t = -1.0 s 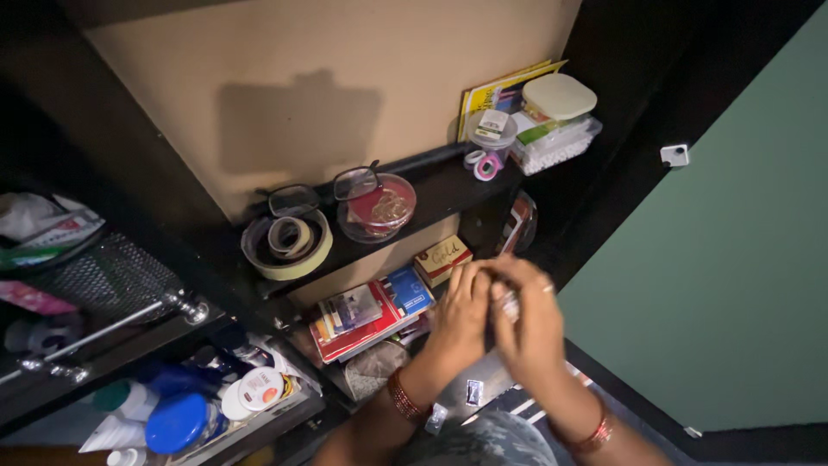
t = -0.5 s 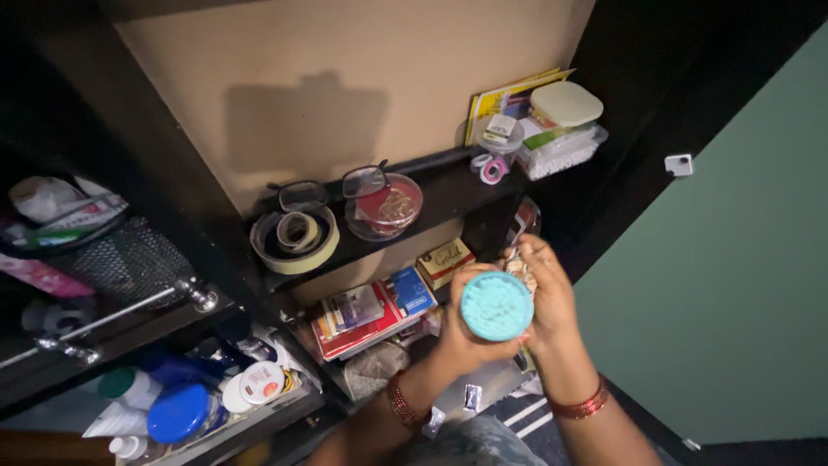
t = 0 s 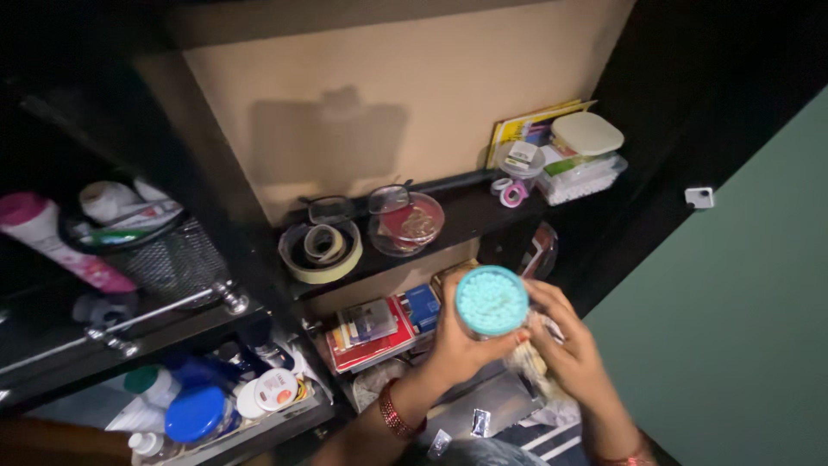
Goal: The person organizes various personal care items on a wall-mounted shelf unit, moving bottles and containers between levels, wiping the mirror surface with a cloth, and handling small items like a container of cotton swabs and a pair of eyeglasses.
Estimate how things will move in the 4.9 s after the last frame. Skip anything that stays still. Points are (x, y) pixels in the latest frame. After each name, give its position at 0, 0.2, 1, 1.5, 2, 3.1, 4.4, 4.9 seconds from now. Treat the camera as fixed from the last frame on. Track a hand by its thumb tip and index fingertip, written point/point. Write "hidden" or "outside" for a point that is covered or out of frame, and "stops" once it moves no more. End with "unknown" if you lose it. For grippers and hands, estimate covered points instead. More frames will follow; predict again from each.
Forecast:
cotton swab jar with teal lid: (490, 304) (532, 305) (625, 88) (619, 104) stops
dark-framed eyeglasses: (360, 203) (360, 203) (367, 192) (467, 254) (515, 307) (520, 318) (532, 326) (512, 327)
beige plaid cloth: (532, 359) (531, 371) (584, 284) (624, 219) (579, 252) (561, 318) (556, 288) (527, 301)
left hand: (523, 337)/(488, 275) (538, 346)/(510, 265) (353, 205)/(339, 198) (443, 272)/(435, 256) (489, 318)/(491, 311) (490, 318)/(502, 330) (522, 344)/(514, 337) (519, 338)/(508, 336)
right hand: (523, 331)/(519, 294) (525, 340)/(536, 281) (589, 122)/(648, 119) (639, 184)/(652, 186) (595, 231)/(599, 232) (543, 316)/(540, 304) (576, 291)/(561, 276) (549, 306)/(530, 297)

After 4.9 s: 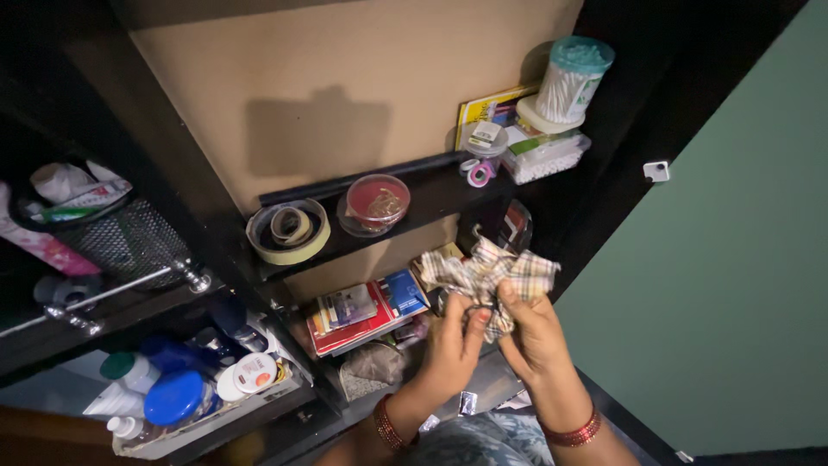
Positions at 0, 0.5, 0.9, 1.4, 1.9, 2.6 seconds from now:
dark-framed eyeglasses: (483, 306) (487, 297) (487, 297) (498, 311) (497, 302) (499, 296)
beige plaid cloth: (493, 278) (489, 285) (497, 286) (519, 291) (512, 289) (523, 284)
left hand: (485, 314)/(477, 314) (484, 315)/(479, 318) (481, 313)/(482, 317) (508, 331)/(499, 335) (500, 325)/(498, 326) (502, 321)/(494, 323)
right hand: (514, 282)/(496, 275) (548, 283)/(499, 268) (516, 315)/(501, 271) (532, 281)/(517, 281) (513, 277)/(504, 278) (525, 277)/(514, 285)

